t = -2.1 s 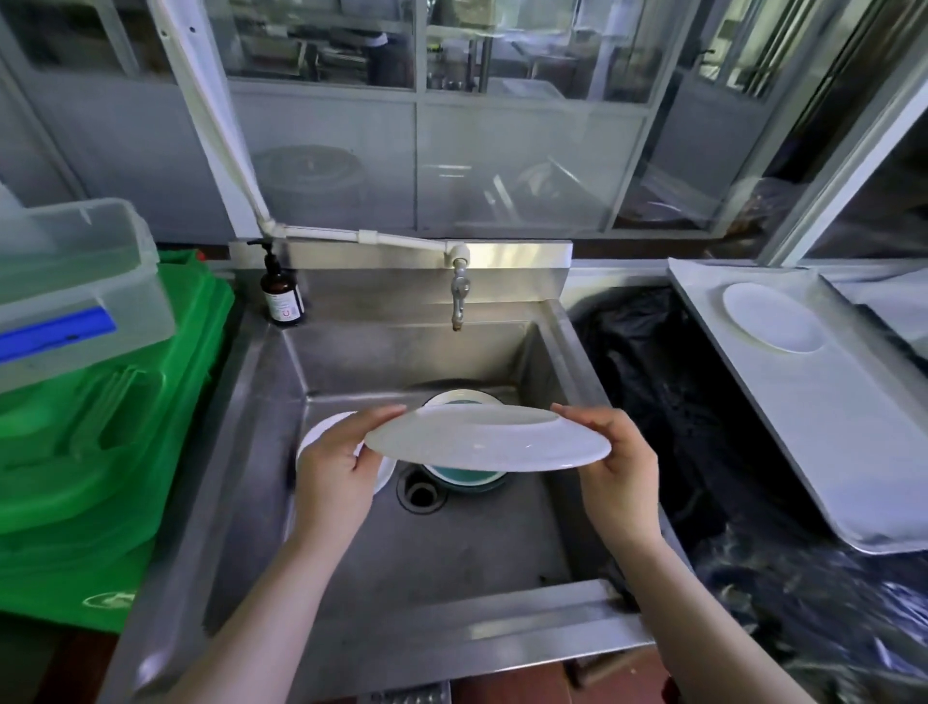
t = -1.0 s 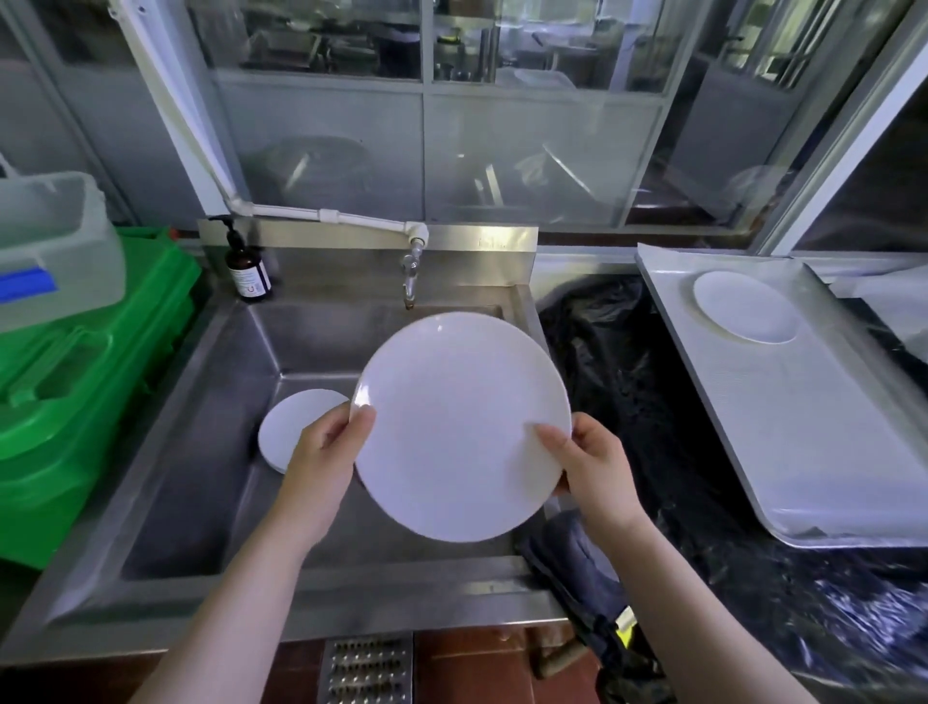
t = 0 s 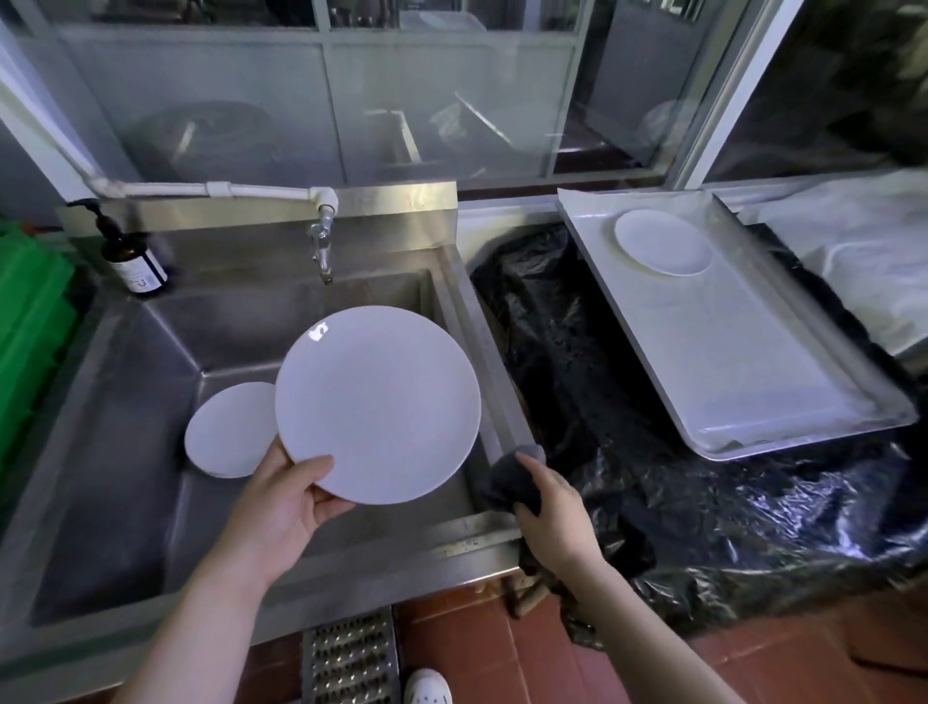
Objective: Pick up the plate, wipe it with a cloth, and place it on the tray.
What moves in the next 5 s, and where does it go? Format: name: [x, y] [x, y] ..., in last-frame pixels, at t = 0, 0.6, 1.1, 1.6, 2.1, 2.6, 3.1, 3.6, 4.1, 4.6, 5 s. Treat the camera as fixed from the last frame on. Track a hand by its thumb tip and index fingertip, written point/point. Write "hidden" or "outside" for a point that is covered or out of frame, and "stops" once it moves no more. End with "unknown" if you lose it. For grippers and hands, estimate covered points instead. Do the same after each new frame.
white round plate: [378, 404] [260, 293] [82, 251] [64, 260] [118, 292] [121, 302] [162, 294] [73, 312] [87, 291] outside [27, 258]
dark gray cloth: [513, 482] [334, 232] [77, 333] [41, 330] [101, 259] [104, 284] outside [73, 202] outside outside outside
left hand: [332, 457]/[328, 413] [185, 401]/[194, 338] [65, 369]/[25, 302] [51, 367]/[10, 294] [83, 385]/[81, 325] [91, 392]/[77, 336] [105, 402]/[103, 328] [63, 406]/[11, 342] [89, 444]/[98, 382] outside/[43, 325] outside/[40, 308]
right hand: [521, 505]/[518, 452] [398, 294]/[355, 242] [221, 374]/[134, 339] [169, 371]/[103, 334] [222, 298]/[158, 249] [200, 328]/[159, 256] [27, 321]/outside [188, 244]/[145, 167] [23, 398]/outside [12, 380]/outside [86, 367]/outside

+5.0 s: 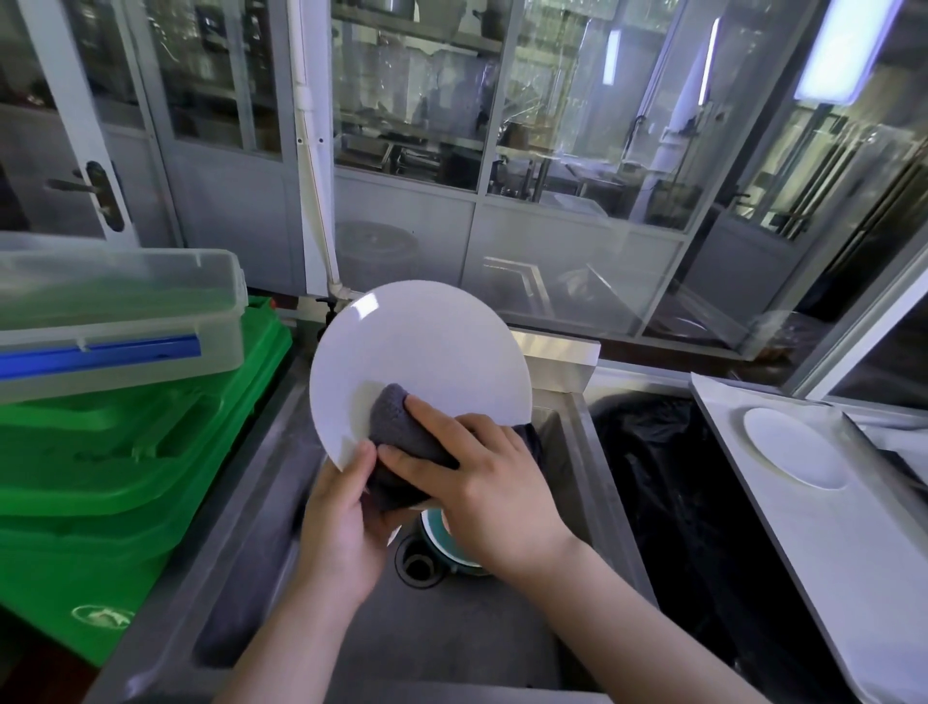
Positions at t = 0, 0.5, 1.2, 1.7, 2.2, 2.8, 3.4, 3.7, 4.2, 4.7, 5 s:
white round plate: [420, 385] [419, 388] [458, 380] [498, 366] [458, 354] [414, 331] [378, 312] [422, 321] [419, 353] [417, 357] [394, 343]
dark gray cloth: [407, 443] [466, 405] [545, 336] [521, 421] [548, 428] [527, 352] [447, 382] [530, 371] [419, 280] [442, 268] [459, 337]
left hand: [371, 443]/[401, 415] [385, 442]/[383, 405] [415, 440]/[424, 415] [406, 425]/[451, 370] [327, 346]/[390, 347] [344, 337]/[354, 309] [349, 344]/[351, 314] [390, 378]/[400, 343] [407, 398]/[415, 405] [396, 394]/[407, 391] [355, 375]/[367, 348]
right hand: [442, 474]/[387, 448] [490, 446]/[448, 404] [534, 351]/[553, 295] [548, 329]/[517, 332] [543, 347]/[529, 340] [507, 362]/[533, 294] [450, 424]/[443, 380] [535, 324]/[536, 299] [438, 340]/[415, 273] [450, 306]/[436, 248] [488, 372]/[451, 337]

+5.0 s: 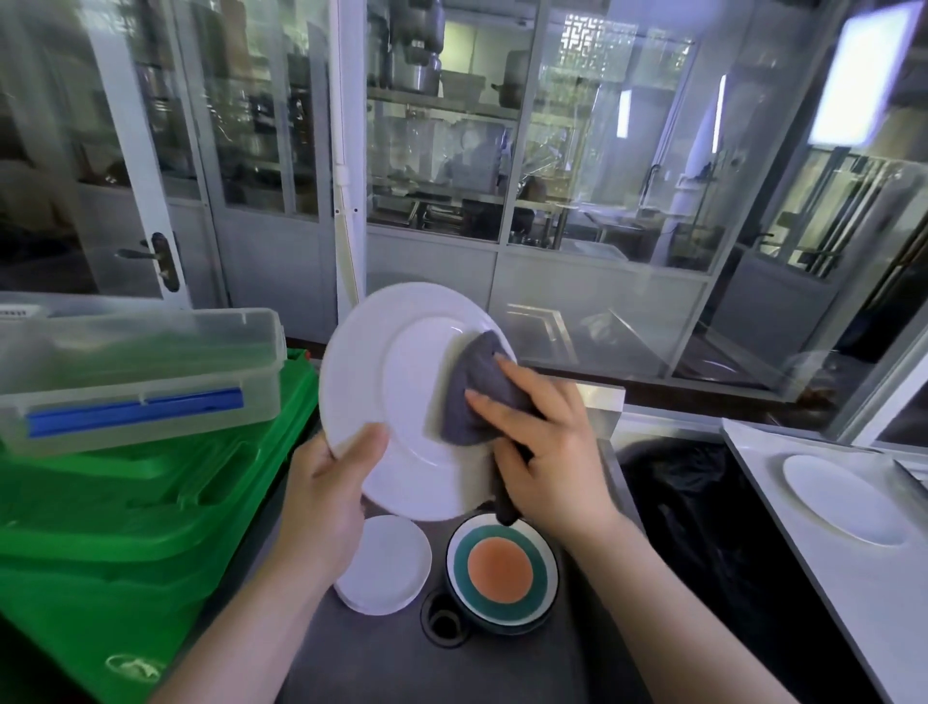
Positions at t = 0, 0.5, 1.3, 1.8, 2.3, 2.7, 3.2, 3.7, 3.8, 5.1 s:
white round plate: [420, 401] [419, 384] [430, 377] [445, 427] [443, 360] [419, 326] [417, 319] [500, 363] [504, 368] [450, 388]
dark gray cloth: [480, 392] [498, 361] [506, 502] [591, 488] [546, 336] [456, 389] [492, 440] [506, 462] [513, 469] [511, 430]
left hand: [385, 430]/[396, 405] [389, 416]/[398, 393] [372, 404]/[383, 367] [340, 372]/[386, 376] [378, 338]/[386, 320] [404, 351]/[410, 332] [411, 357]/[421, 348] [480, 432]/[497, 382] [477, 437]/[504, 392] [419, 427]/[427, 393]
right hand: [508, 425]/[473, 392] [504, 399]/[488, 347] [525, 402]/[503, 404] [548, 391]/[524, 385] [537, 347]/[531, 301] [442, 400]/[445, 339] [483, 402]/[492, 368] [528, 379]/[514, 376] [557, 363]/[512, 385] [507, 457]/[506, 401]

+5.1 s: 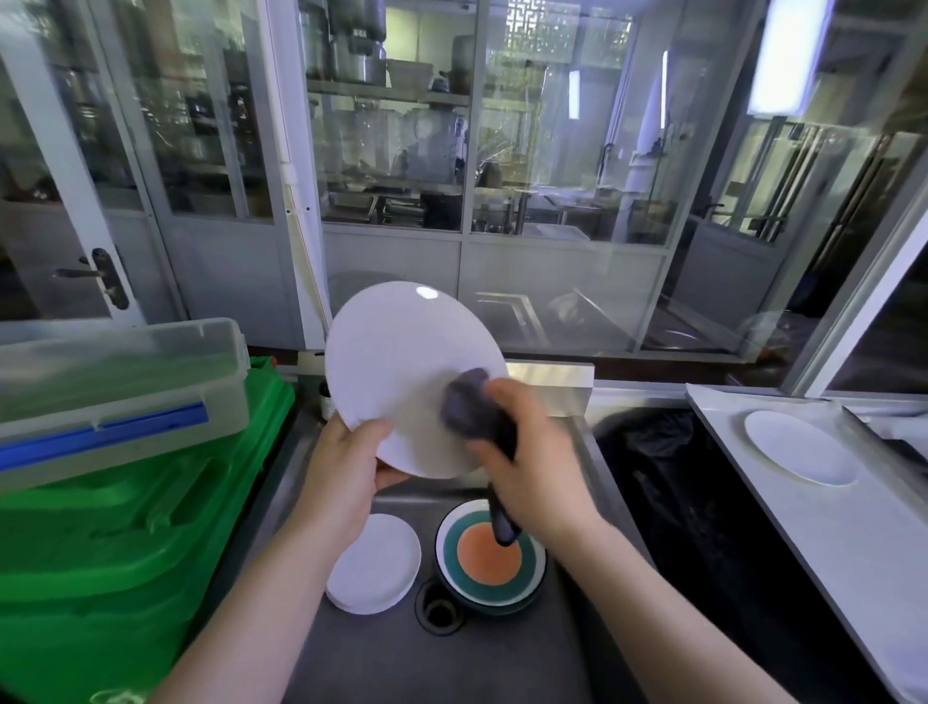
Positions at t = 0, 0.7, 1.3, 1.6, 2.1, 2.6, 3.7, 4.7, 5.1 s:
white round plate: [416, 379] [484, 436] [479, 423] [478, 436] [550, 532] [545, 567] [681, 537] [828, 451] [813, 443]
dark gray cloth: [477, 414] [469, 393] [444, 435] [476, 472] [627, 547] outside [678, 702] stops
left hand: [388, 421]/[393, 387] [454, 480]/[480, 466] [440, 437]/[471, 441] [436, 455]/[459, 443] [512, 537]/[524, 520] [503, 568]/[512, 548] [634, 513]/[639, 514] [749, 501]/[745, 478] [733, 507]/[729, 485]
right hand: [478, 441]/[472, 386] [459, 392]/[460, 351] [458, 469]/[422, 433] [503, 506]/[463, 485] [645, 575]/[623, 538] outside [749, 600]/[745, 569] [872, 489]/[869, 481] [852, 477]/[850, 469]

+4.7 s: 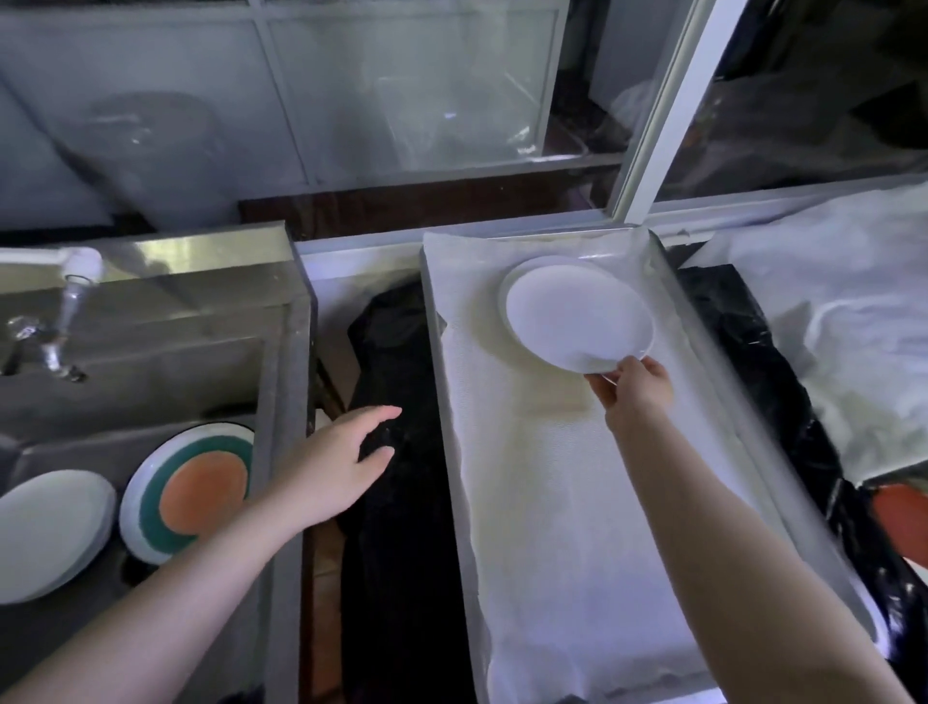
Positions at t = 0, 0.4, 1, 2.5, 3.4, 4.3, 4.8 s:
white round plate: [44, 533] [44, 533] [44, 533] [44, 533] [23, 532] [41, 558] outside
left hand: [389, 442]/[402, 402] [377, 450]/[389, 411] [370, 462]/[383, 427] outside outside outside outside
right hand: [619, 368]/[625, 353] [605, 350]/[614, 335] [602, 351]/[605, 340] outside [34, 567]/[50, 583] [57, 591]/[82, 579] outside

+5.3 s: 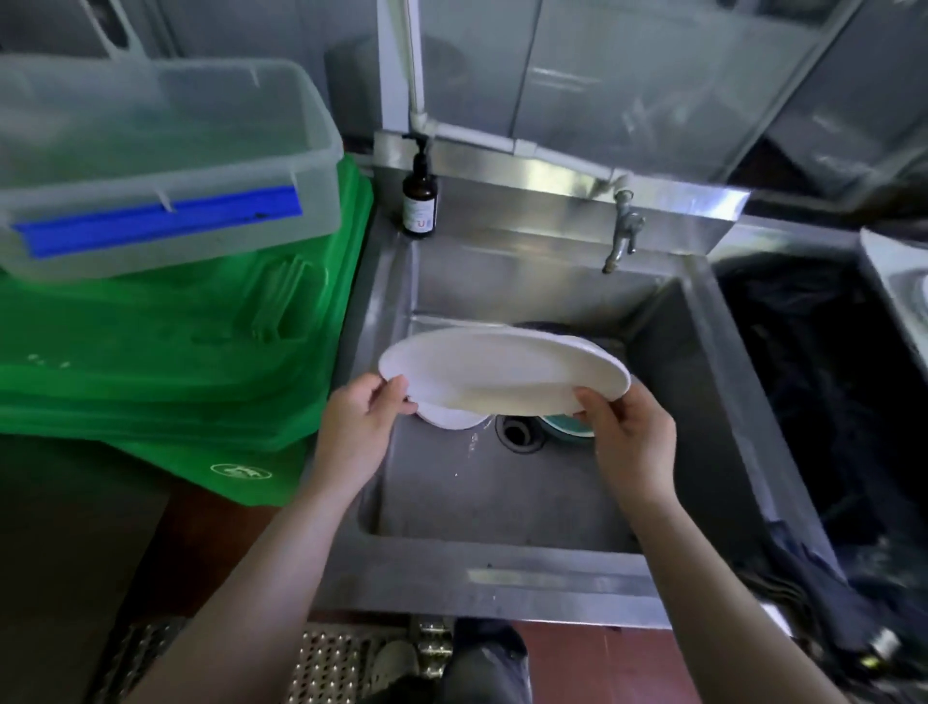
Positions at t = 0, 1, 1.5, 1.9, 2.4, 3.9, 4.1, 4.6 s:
dark gray cloth: [826, 602] [826, 602] [826, 602] [826, 602] [826, 602] outside outside outside
white round plate: [503, 372] [529, 407] [593, 407] [663, 404] [755, 451] [804, 375] [875, 269] [903, 72]
left hand: [400, 376]/[407, 391] [403, 389]/[425, 360] [470, 387]/[489, 391] [538, 402]/[549, 432] [673, 450]/[694, 441] [750, 478]/[778, 418] [802, 414]/[848, 368] [875, 277]/outside
right hand: [583, 387]/[582, 382] [631, 423]/[629, 394] [669, 429]/[669, 417] [722, 424]/[729, 434] [789, 461]/[774, 470] [893, 402]/[924, 357] outside outside

